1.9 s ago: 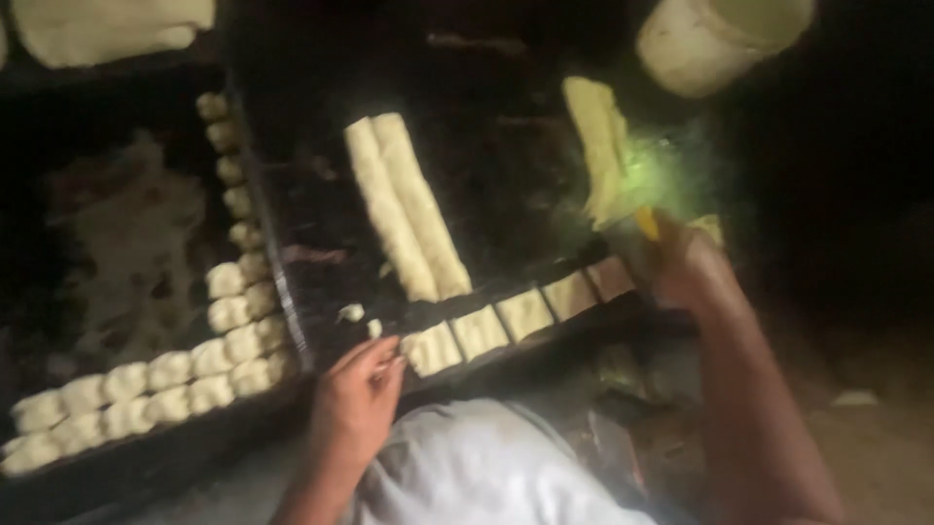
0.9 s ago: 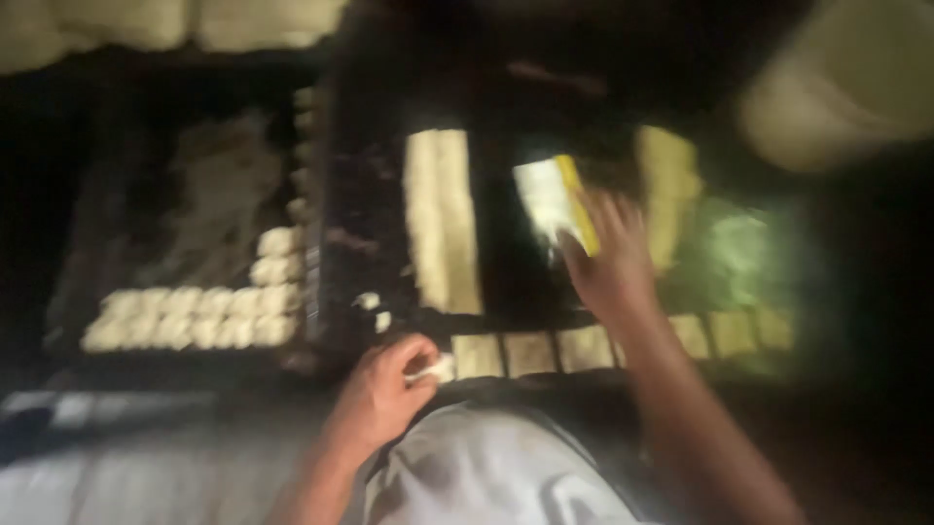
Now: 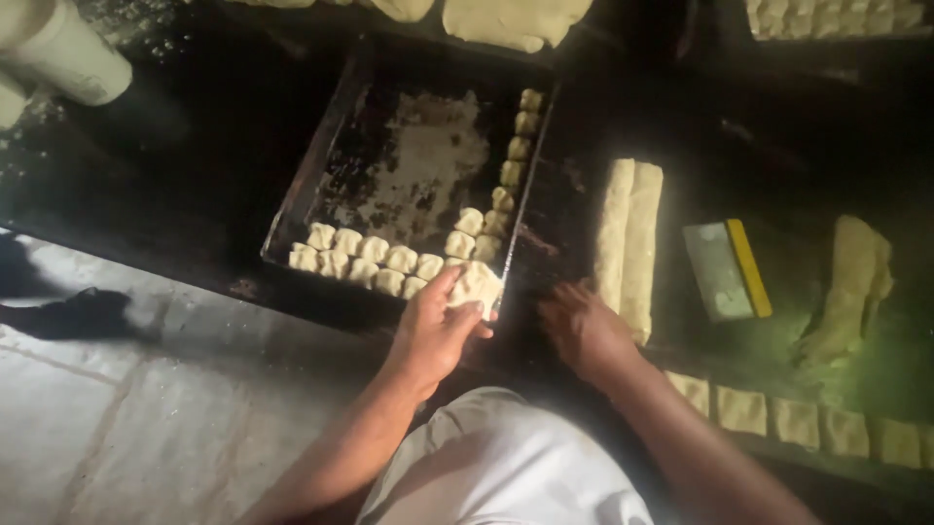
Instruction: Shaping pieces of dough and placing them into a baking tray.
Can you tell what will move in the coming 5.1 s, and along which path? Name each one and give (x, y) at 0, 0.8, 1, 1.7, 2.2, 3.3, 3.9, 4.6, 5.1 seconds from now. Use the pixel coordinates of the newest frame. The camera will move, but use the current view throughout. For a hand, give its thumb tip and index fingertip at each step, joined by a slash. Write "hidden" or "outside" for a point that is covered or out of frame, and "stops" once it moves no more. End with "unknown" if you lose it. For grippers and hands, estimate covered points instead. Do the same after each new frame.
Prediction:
small dough piece: (476, 287) (575, 334) (585, 347) (626, 364) (599, 345) (510, 209) (491, 208) stops
small dough piece: (633, 404) (633, 404) (633, 404) (633, 404) (633, 404) (633, 404) (633, 404) (632, 406) (572, 329)
left hand: (483, 305)/(485, 272) (570, 334)/(568, 340) (578, 329)/(598, 336) (627, 387)/(631, 344) (576, 341)/(585, 326) (439, 256)/(438, 230) (485, 205)/(494, 205) (572, 303)/(571, 282) (577, 340)/(577, 320)
right hand: (548, 327)/(546, 308) (581, 329)/(588, 316) (590, 375)/(599, 350) (630, 356)/(638, 344) (601, 356)/(597, 338) (519, 234)/(526, 202) (614, 313)/(614, 292) (642, 422)/(652, 415) (806, 373)/(814, 363)

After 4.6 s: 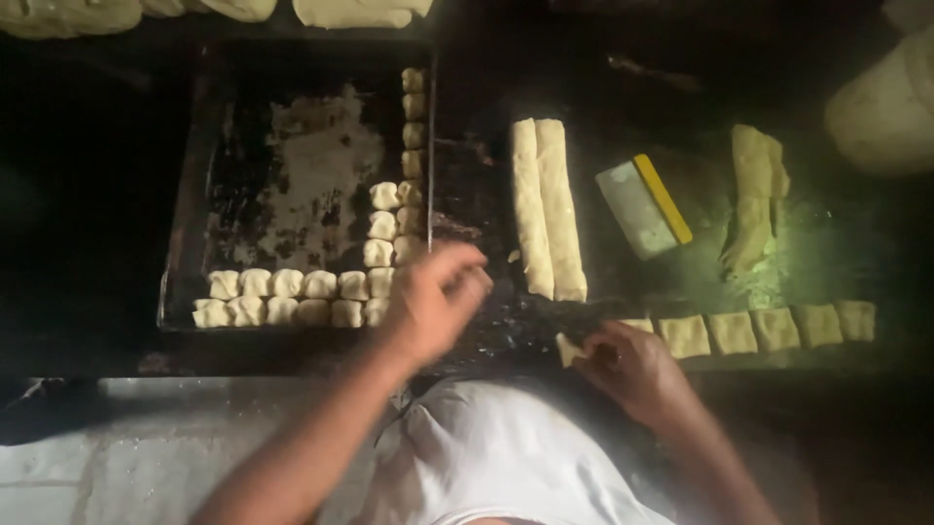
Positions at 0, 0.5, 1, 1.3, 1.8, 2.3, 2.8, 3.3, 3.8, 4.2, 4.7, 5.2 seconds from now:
small dough piece: (572, 349) (498, 295) (506, 303) (503, 312) (511, 309) (536, 309) (514, 313) (485, 308) (402, 196) (369, 164) (393, 169) (374, 164)
ragged strip of scrap dough: (756, 197) (749, 188) (737, 187) stops
left hand: (478, 273)/(472, 251) (497, 307)/(493, 286) (505, 316)/(514, 303) (517, 319)/(518, 311) (503, 296)/(505, 287) (549, 336)/(546, 281) (502, 310)/(510, 287) (408, 273)/(398, 234) (349, 270)/(344, 244) (368, 190)/(362, 171) (384, 169)/(387, 153) (551, 309)/(549, 287)
right hand: (583, 362)/(591, 352) (716, 268)/(721, 257) (561, 324)/(555, 310) (516, 301)/(519, 282) (532, 315)/(537, 300) (540, 297)/(549, 285) (537, 309)/(523, 297) (501, 297)/(498, 281) (427, 221)/(419, 181) (465, 222)/(452, 196) (654, 297)/(648, 280) (616, 354)/(622, 343)

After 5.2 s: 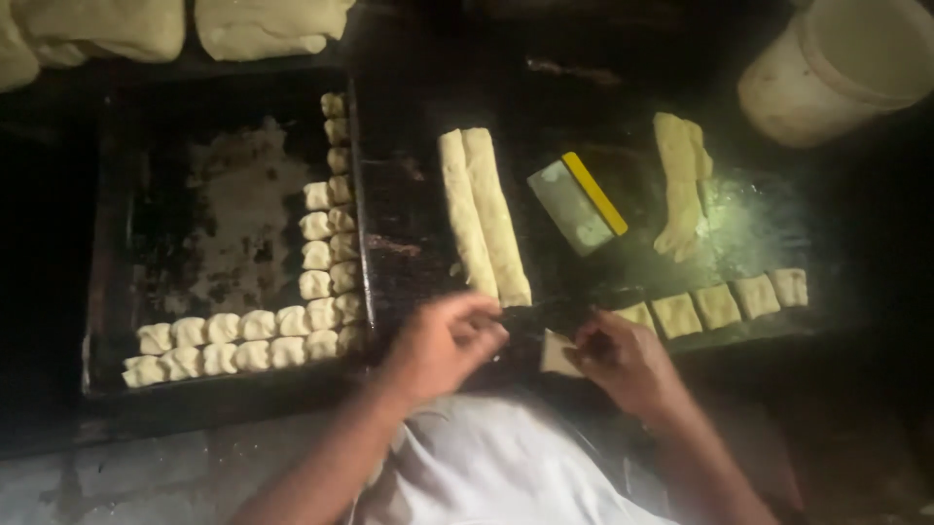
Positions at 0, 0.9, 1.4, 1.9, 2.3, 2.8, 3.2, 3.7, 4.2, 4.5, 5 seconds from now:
small dough piece: (562, 353) (433, 340) (397, 384) (427, 378) (474, 378) (461, 364) (446, 359) (367, 346) (236, 140) (245, 147) (299, 159)
left hand: (492, 322)/(491, 297) (458, 337)/(454, 297) (462, 343)/(473, 334) (453, 348)/(458, 338) (478, 374)/(465, 376) (463, 376)/(445, 369) (467, 364)/(476, 334) (390, 347)/(376, 314) (250, 298)/(242, 270) (258, 207)/(252, 189) (297, 146)/(298, 141)
right hand: (570, 355)/(576, 343) (602, 315)/(592, 302) (472, 330)/(473, 309) (488, 347)/(493, 332) (517, 335)/(525, 320) (489, 354)/(479, 325) (488, 377)/(483, 352) (409, 345)/(375, 323) (268, 130)/(255, 127) (381, 212)/(347, 186) (582, 300)/(583, 287)

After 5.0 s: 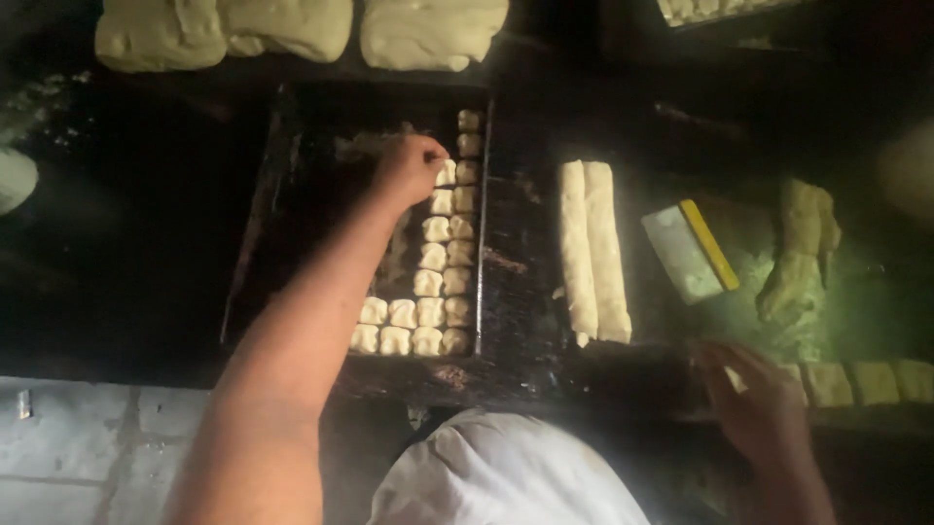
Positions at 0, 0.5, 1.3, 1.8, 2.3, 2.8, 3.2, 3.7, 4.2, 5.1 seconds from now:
small dough piece: (739, 393) (739, 393) (589, 356) (587, 349) (582, 356) (625, 364) (600, 356) (574, 358) (548, 326) (454, 149)
ragged strip of scrap dough: (800, 251) (800, 251) (821, 242) stops
left hand: (444, 160)/(445, 156) (442, 143)/(439, 152) (606, 371)/(600, 358) (587, 356)/(591, 344) (580, 358)/(597, 354) (615, 385)/(595, 384) (604, 380)/(613, 373) (570, 377)/(577, 360) (436, 331)/(420, 284) (339, 340)/(337, 322)
right hand: (703, 361)/(703, 348) (770, 368)/(767, 350) (765, 316)/(771, 300) (646, 382)/(638, 364) (585, 386)/(600, 356) (636, 368)/(625, 344) (610, 390)/(624, 371) (601, 371)/(584, 333) (555, 332)/(548, 312) (466, 107)/(459, 100)

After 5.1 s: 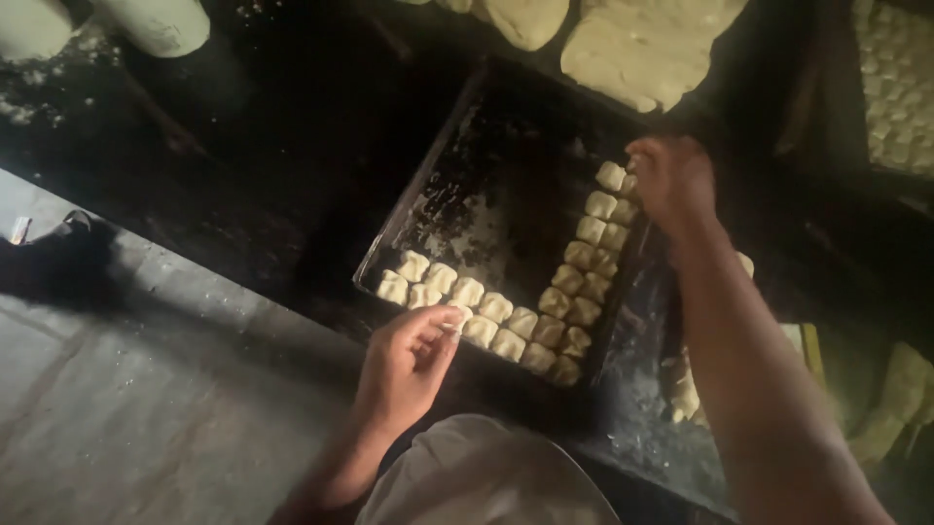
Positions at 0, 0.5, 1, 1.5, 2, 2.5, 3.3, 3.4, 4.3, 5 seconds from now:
small dough piece: hidden hidden outside outside (705, 476) (718, 499) (745, 492) (744, 501) (649, 437) (647, 294)
ragged strip of scrap dough: (897, 401) (897, 401) (897, 401) (897, 401) (892, 446) (894, 438) stops
left hand: (456, 331)/(458, 312) (487, 341)/(489, 327) (627, 430)/(633, 412) outside (685, 474)/(683, 462) (700, 517)/(704, 494) (719, 502)/(708, 493) (715, 507)/(698, 498) (629, 441)/(621, 360) (482, 359)/(488, 320)
right hand: (636, 154)/(629, 144) (713, 223)/(717, 217) outside outside/(790, 514) (802, 502)/(800, 498) (710, 484)/(715, 460) (736, 490)/(732, 462) (741, 494)/(734, 464) (655, 435)/(661, 399) (661, 300)/(669, 276)

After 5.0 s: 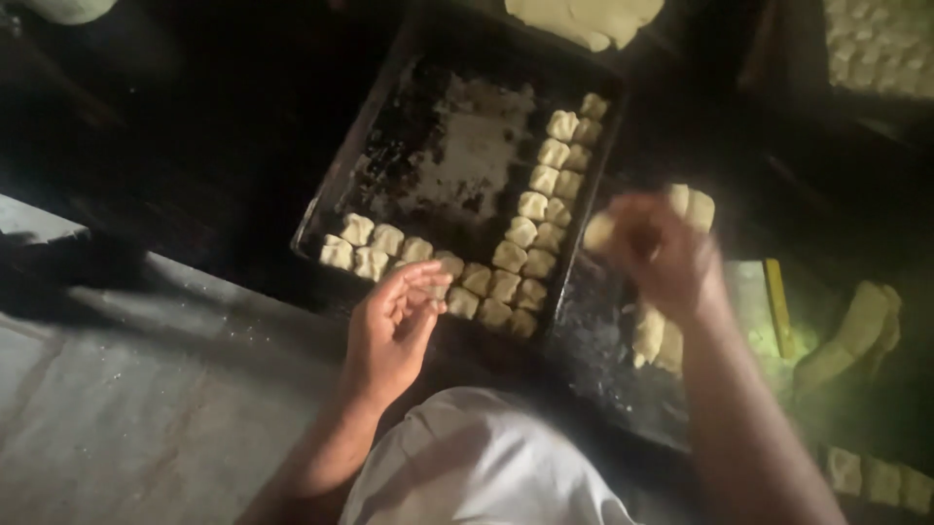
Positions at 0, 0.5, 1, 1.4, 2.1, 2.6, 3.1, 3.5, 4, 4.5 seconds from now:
small dough piece: (598, 232) (569, 107) stops
small dough piece: (843, 471) (843, 471) (843, 471) (843, 471) (650, 421) (618, 389) (620, 392) (628, 389) (643, 396) (572, 360)
left hand: (437, 306)/(440, 267) (393, 294)/(396, 273) (434, 299)/(436, 285) (550, 343)/(557, 324) (681, 439)/(686, 433) (633, 402)/(647, 381) (644, 405)/(645, 399) (655, 391)/(672, 376) (640, 422)/(621, 421) (572, 385)/(555, 373)
right hand: (612, 237)/(620, 213) (603, 92)/(603, 80) (653, 140)/(657, 130) (846, 450)/(837, 425) (773, 446)/(773, 434) (719, 451)/(713, 439) (643, 399)/(653, 385) (657, 421)/(670, 410) (735, 412)/(746, 398) (622, 356)/(607, 333)

